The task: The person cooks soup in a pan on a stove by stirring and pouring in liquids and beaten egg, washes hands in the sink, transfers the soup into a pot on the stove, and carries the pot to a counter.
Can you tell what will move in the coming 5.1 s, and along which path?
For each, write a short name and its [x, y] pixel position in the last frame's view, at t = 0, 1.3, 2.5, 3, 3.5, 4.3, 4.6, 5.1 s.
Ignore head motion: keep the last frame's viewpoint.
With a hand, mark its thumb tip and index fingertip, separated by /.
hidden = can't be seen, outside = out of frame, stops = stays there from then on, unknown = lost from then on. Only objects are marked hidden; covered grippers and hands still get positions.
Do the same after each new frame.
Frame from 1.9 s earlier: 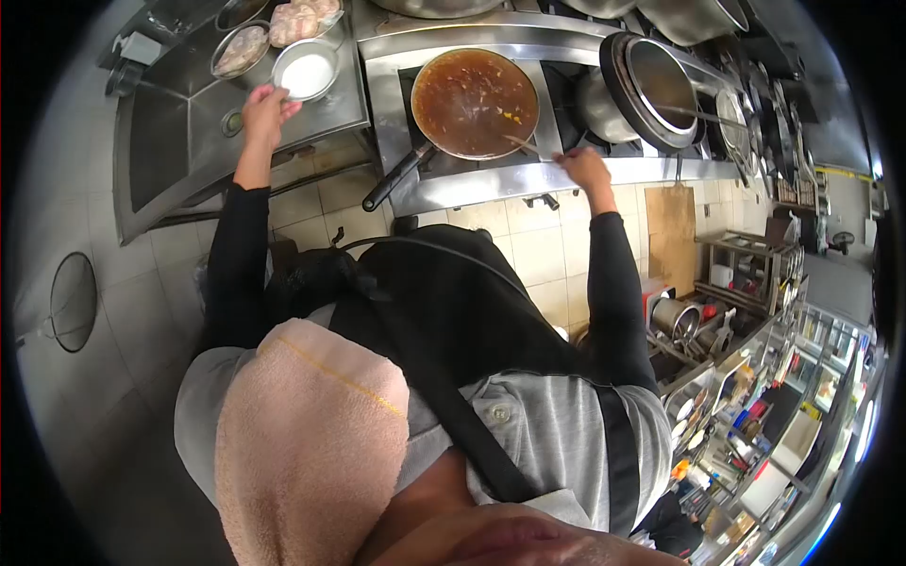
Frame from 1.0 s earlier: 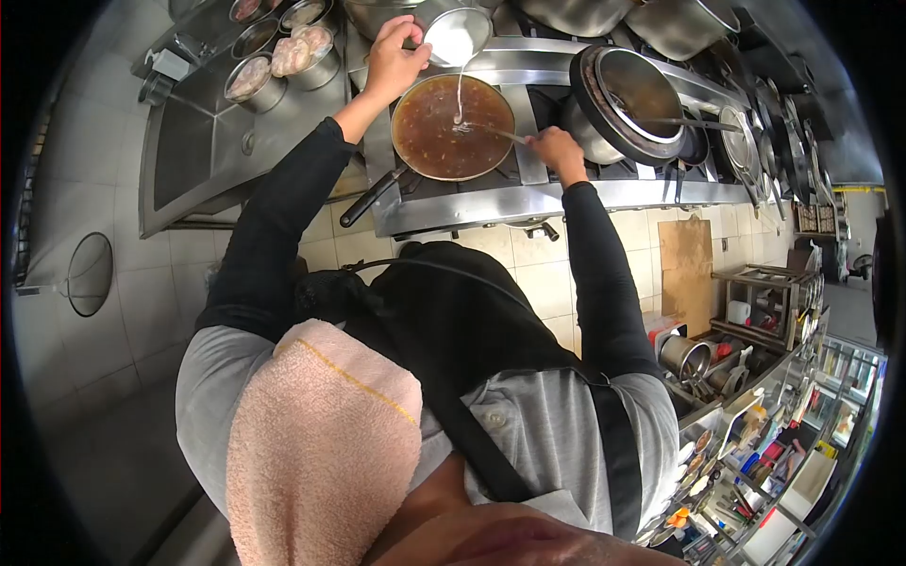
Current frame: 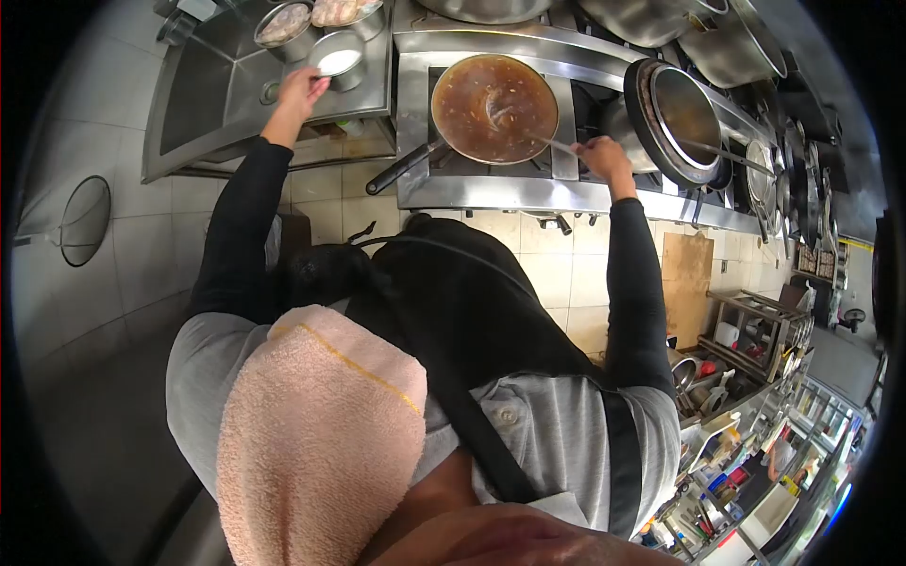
small metal cup of white liquid: [338, 59] [322, 72] stops
left hand: [317, 69]/[315, 69] [411, 164]/[392, 181] stops

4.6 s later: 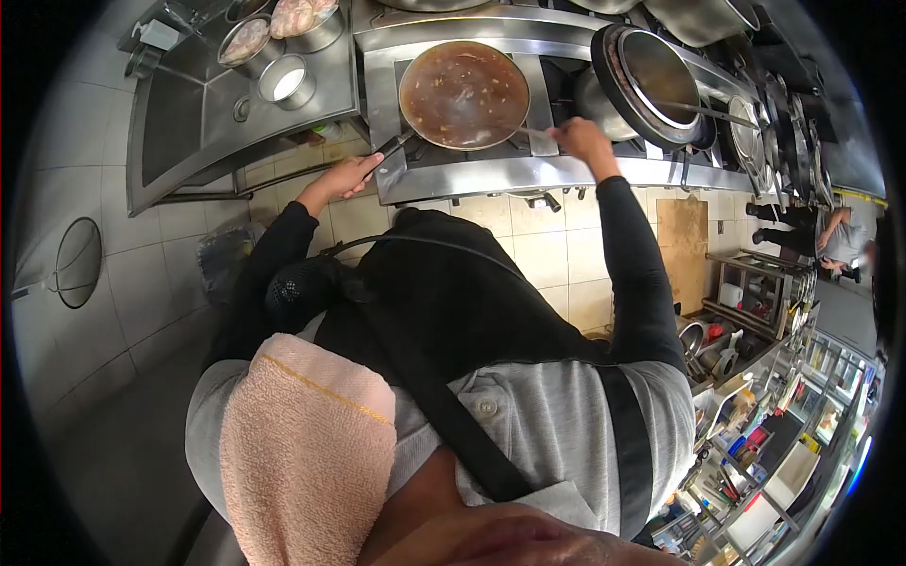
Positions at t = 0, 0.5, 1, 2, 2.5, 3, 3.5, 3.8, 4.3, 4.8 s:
long metal ladle: [520, 129] [505, 124] [512, 113] [522, 99] [524, 111] [510, 52] [539, 87] outside [516, 141] [581, 15]
left hand: [379, 154]/[362, 181] [380, 154]/[363, 180] [381, 154]/[364, 180] [382, 154]/[364, 180] [371, 152]/[370, 178] [348, 158]/[356, 171] [327, 191]/[328, 213] [331, 191]/[330, 215] [329, 215]/[331, 235] [349, 240]/[357, 258]
right hand: [548, 132]/[563, 135] [532, 125]/[547, 131] [528, 124]/[547, 125] [546, 113]/[564, 119] [546, 113]/[562, 113] [535, 49]/[538, 45] [593, 139]/[597, 152] [697, 79]/[701, 92] [541, 163]/[543, 166] [669, 116]/[668, 114]

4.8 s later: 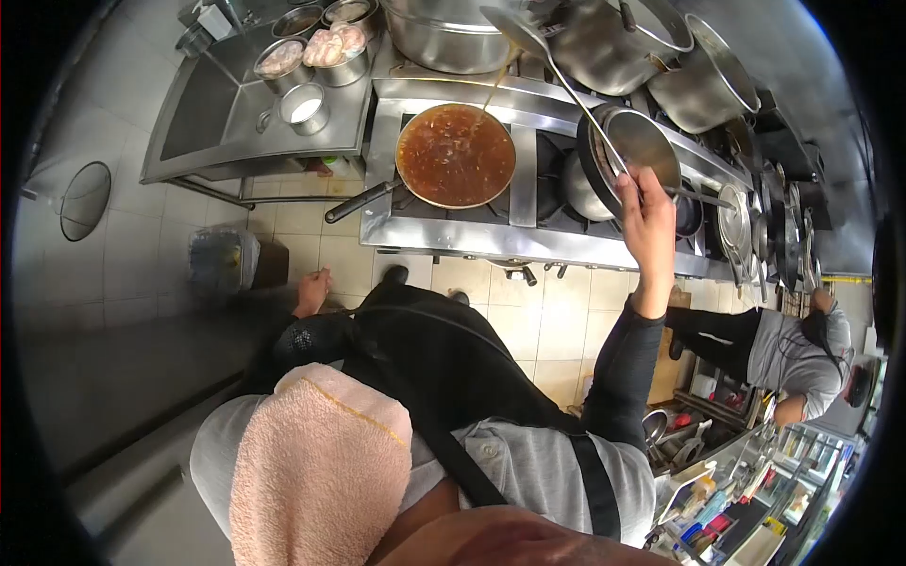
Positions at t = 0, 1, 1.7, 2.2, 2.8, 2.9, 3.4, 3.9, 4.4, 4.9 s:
long metal ladle: [569, 88] [487, 203] stops
white tub of beaten egg with utensil: hidden outside [574, 561] [599, 557] [502, 283] [474, 229] [433, 150] [414, 145] [414, 146] [504, 146]
left hand: [326, 265]/[329, 285] [418, 247]/[408, 247] [442, 338]/[435, 332] [398, 342]/[392, 334] [340, 300]/[343, 296] [336, 287]/[339, 286] [333, 296]/[335, 299] [332, 314]/[335, 312] [328, 304]/[332, 304] [332, 299]/[335, 293]
right hand: [624, 179]/[625, 178] [536, 458]/[534, 464] [569, 557]/[558, 552] [595, 542]/[589, 535] [553, 267]/[550, 268] [526, 220]/[528, 221] [470, 141]/[479, 135] [451, 134]/[463, 129] [452, 137]/[464, 136] [534, 144]/[545, 139]

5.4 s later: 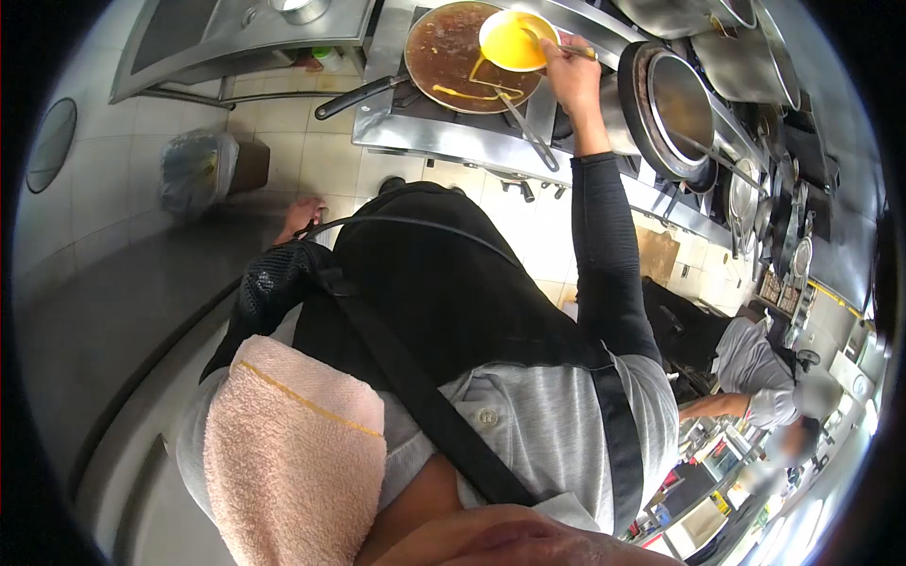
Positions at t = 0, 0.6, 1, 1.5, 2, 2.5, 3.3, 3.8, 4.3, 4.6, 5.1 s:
white tub of beaten egg with utensil: [518, 40] [543, 33] [579, 40] outside [578, 19] outside [582, 24] [561, 28] [585, 87] [559, 363] [498, 487]
left hand: [318, 200]/[323, 202] [319, 201]/[323, 210] [322, 189]/[326, 195] [314, 204]/[317, 213] [324, 195]/[325, 199] [312, 205]/[316, 215] [348, 92]/[334, 89] [374, 113]/[350, 115] [419, 42]/[426, 25] [451, 190]/[456, 182] [430, 231]/[421, 232]
right hand: [544, 42]/[556, 37] [565, 35]/[575, 38] [600, 44]/[610, 49] outside [600, 19]/[609, 29] outside [604, 31]/[595, 33] [582, 37]/[573, 43] [616, 121]/[600, 113] [557, 398]/[554, 388] [491, 499]/[491, 493]

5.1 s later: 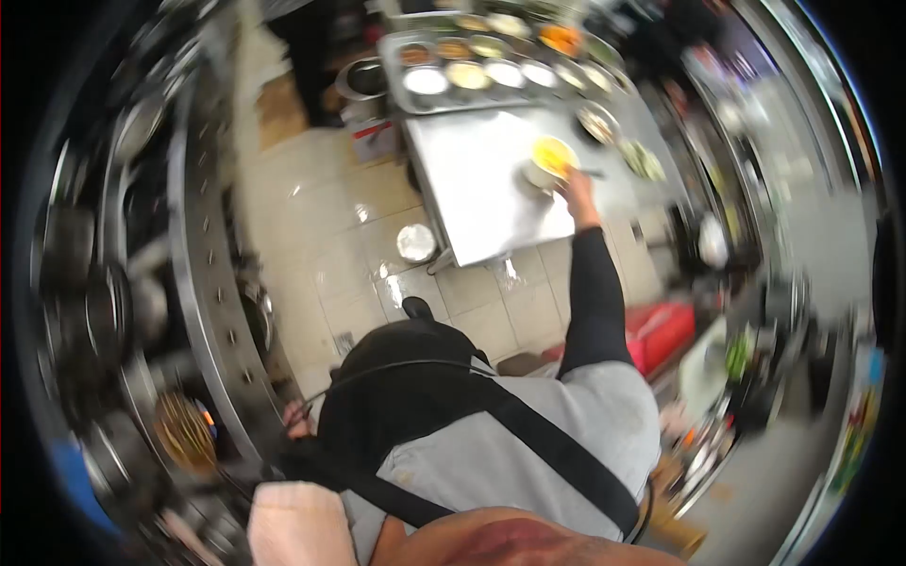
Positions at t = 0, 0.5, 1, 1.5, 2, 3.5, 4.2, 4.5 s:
small metal cup of white liquid: [222, 536] [222, 536] [227, 541] [198, 527] [180, 282] hidden hidden hidden
white tub of beaten egg with utensil: [551, 160] [555, 142] stops
left hand: [293, 395]/[301, 398] [296, 451]/[296, 457] [237, 546]/[242, 542] [205, 541]/[205, 541] [167, 315]/[163, 311] [352, 157]/[350, 148] [274, 490]/[278, 505] [265, 520]/[273, 528]
right hand: [565, 168]/[561, 169] [512, 165]/[512, 171] [386, 305]/[389, 299] [412, 338]/[423, 339] [494, 342]/[496, 346] [511, 341]/[512, 339] [436, 250]/[436, 248] [394, 298]/[399, 296]

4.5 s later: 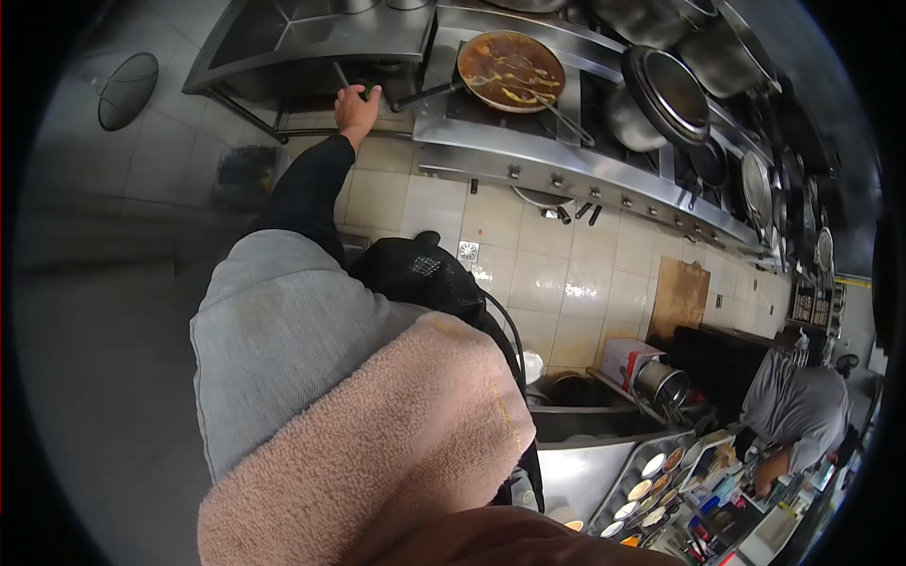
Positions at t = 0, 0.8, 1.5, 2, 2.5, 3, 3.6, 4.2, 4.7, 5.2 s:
left hand: [380, 89]/[361, 88] [431, 48]/[431, 28] [300, 41]/[304, 33] outside outside outside outside outside outside outside
right hand: [525, 370]/[523, 372] [530, 254]/[525, 263] [377, 35]/[385, 31] [280, 23]/[290, 17] outside outside outside outside outside outside

